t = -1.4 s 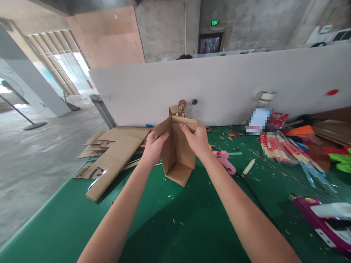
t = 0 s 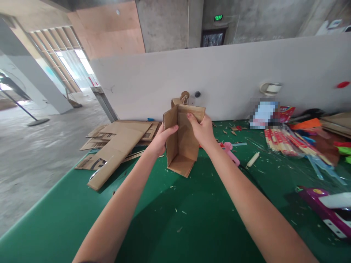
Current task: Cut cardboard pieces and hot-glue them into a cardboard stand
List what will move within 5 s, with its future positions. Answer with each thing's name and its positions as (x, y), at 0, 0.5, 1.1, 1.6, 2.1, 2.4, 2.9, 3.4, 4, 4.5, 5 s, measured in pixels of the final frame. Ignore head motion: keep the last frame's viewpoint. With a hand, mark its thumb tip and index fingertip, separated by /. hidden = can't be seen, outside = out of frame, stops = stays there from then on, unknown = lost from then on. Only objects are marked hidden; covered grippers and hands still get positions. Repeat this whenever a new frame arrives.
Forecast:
three-panel cardboard stand: (182, 140) (182, 141) (182, 139) (182, 139) (183, 137) (180, 135) (169, 141) (163, 140) (166, 142) (164, 140) (160, 138)
red and yellow scissors: hidden hidden (205, 139) (205, 139) (205, 139) (205, 139) (205, 139) (205, 139) (200, 134) (206, 124) (198, 129)
left hand: (178, 127)/(176, 116) (176, 130)/(177, 122) (177, 156)/(176, 147) (176, 159)/(175, 150) (162, 145)/(164, 139) (158, 143)/(167, 143) (154, 147)/(167, 147) (145, 142)/(160, 142) (152, 144)/(162, 144) (152, 142)/(163, 140) (146, 141)/(159, 138)
right hand: (189, 113)/(186, 111) (187, 119)/(186, 117) (185, 148)/(182, 146) (185, 149)/(182, 146) (187, 145)/(184, 141) (185, 143)/(181, 140) (179, 144)/(174, 140) (200, 128)/(204, 127) (195, 135)/(197, 133) (204, 119)/(205, 118) (190, 125)/(194, 126)

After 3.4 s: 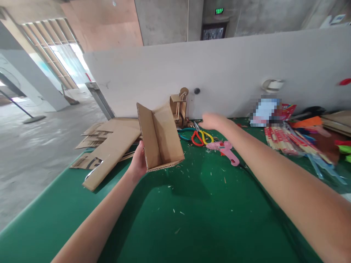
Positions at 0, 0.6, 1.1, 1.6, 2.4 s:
three-panel cardboard stand: (161, 139) (164, 141) (162, 139) (157, 137) (145, 115)
red and yellow scissors: (201, 135) (199, 133) (206, 122) (197, 128) hidden
left hand: (142, 141)/(157, 140) (149, 142)/(160, 143) (149, 141)/(160, 139) (143, 140)/(156, 136) (131, 115)/(146, 112)
right hand: (199, 126)/(203, 125) (194, 133)/(196, 131) (203, 116)/(204, 116) (189, 122)/(193, 124) unknown

